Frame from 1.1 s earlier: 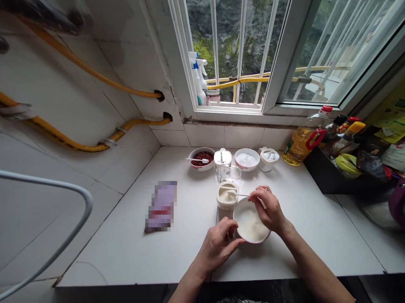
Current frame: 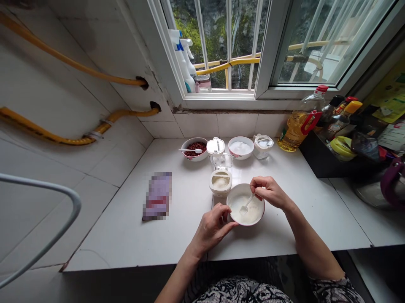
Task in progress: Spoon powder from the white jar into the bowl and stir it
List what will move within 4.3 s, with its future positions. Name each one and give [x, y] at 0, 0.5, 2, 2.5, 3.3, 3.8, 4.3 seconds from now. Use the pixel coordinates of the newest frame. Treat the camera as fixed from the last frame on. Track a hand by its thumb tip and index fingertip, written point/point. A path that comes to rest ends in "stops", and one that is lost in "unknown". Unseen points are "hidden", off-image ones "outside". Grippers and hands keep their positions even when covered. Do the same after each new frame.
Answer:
small white plastic spoon: [248, 203] [244, 194] [246, 200] [238, 177] [247, 207] [248, 198] [233, 175]
right hand: [258, 192]/[256, 196] [257, 183]/[256, 184] [256, 188]/[253, 191] [253, 175]/[251, 177] [250, 199]/[251, 205] [258, 185]/[256, 189] [249, 181]/[245, 183]

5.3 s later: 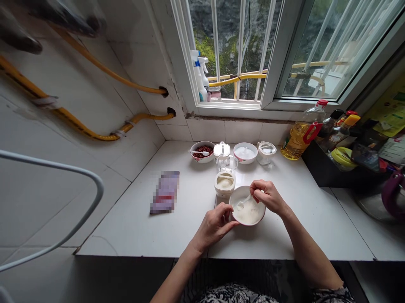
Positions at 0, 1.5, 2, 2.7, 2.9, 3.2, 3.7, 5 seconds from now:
small white plastic spoon: [246, 200] [244, 190] [243, 182] [248, 200] [249, 197] [249, 196] [242, 177] [248, 197]
right hand: [256, 193]/[254, 199] [257, 184]/[255, 186] [259, 185]/[255, 190] [259, 191]/[257, 195] [260, 187]/[258, 190] [259, 186]/[257, 190] [257, 178]/[255, 179] [259, 187]/[257, 190]

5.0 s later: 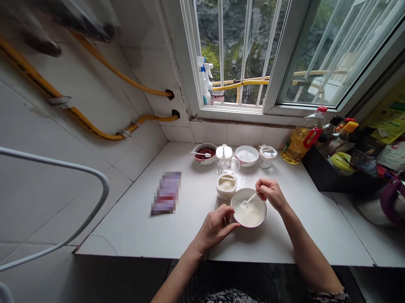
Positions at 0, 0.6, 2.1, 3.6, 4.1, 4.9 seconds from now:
small white plastic spoon: [249, 199] [248, 194] [247, 201] [247, 196] [237, 185] [247, 206]
right hand: [260, 190]/[258, 193] [260, 186]/[259, 187] [258, 193]/[256, 198] [260, 187]/[258, 189] [253, 190]/[247, 193] [257, 196]/[256, 200]

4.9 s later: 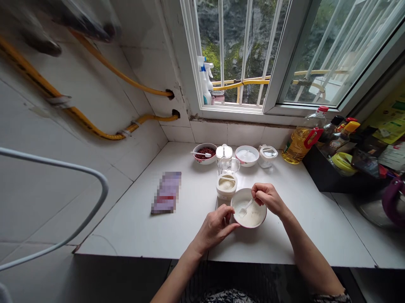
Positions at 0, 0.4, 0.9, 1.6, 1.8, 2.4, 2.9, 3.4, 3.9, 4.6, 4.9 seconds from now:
small white plastic spoon: [247, 206] [247, 209] [250, 203] [237, 184] [248, 192] [249, 203] [247, 196] [237, 184] [246, 208] [247, 200] [247, 194]
right hand: [257, 196]/[256, 200] [254, 198]/[253, 204] [260, 192]/[259, 195] [253, 189]/[247, 193] [262, 189]/[259, 194] [260, 194]/[258, 198] [260, 188]/[258, 191] [252, 190]/[244, 193] [253, 199]/[250, 205] [259, 191]/[257, 193] [259, 187]/[258, 188]

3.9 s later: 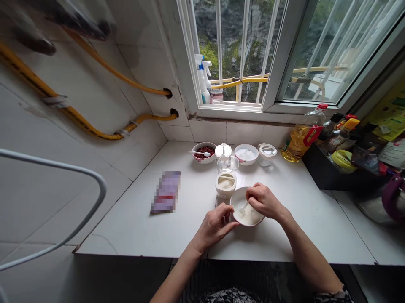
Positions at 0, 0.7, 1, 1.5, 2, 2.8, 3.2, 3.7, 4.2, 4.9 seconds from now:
small white plastic spoon: [245, 206] [246, 199] [246, 192] [235, 182] [245, 208] [248, 197] [238, 178] [246, 195] [243, 201] [241, 179]
right hand: [252, 198]/[250, 204] [258, 189]/[256, 191] [258, 185]/[257, 187] [249, 188]/[243, 192] [253, 199]/[250, 205] [260, 187]/[258, 189] [252, 183]/[249, 185] [258, 190]/[256, 195] [255, 194]/[252, 198] [254, 180]/[253, 181]

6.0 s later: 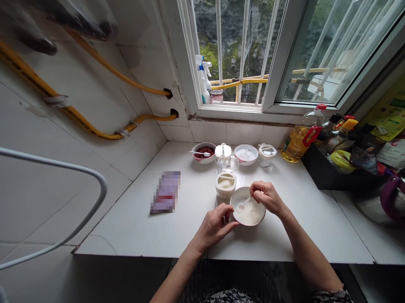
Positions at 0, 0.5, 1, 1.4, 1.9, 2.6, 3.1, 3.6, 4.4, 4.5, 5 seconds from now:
small white plastic spoon: [246, 202] [247, 198] [240, 178] [241, 181] [244, 209] [242, 204] [245, 198] [242, 179] [245, 204] stops
right hand: [257, 194]/[254, 199] [259, 188]/[257, 191] [253, 180]/[251, 182] [257, 185]/[253, 190] [252, 200]/[251, 205] [251, 197]/[249, 203] [257, 190]/[255, 193] [256, 180]/[254, 182] [253, 196]/[251, 202] stops

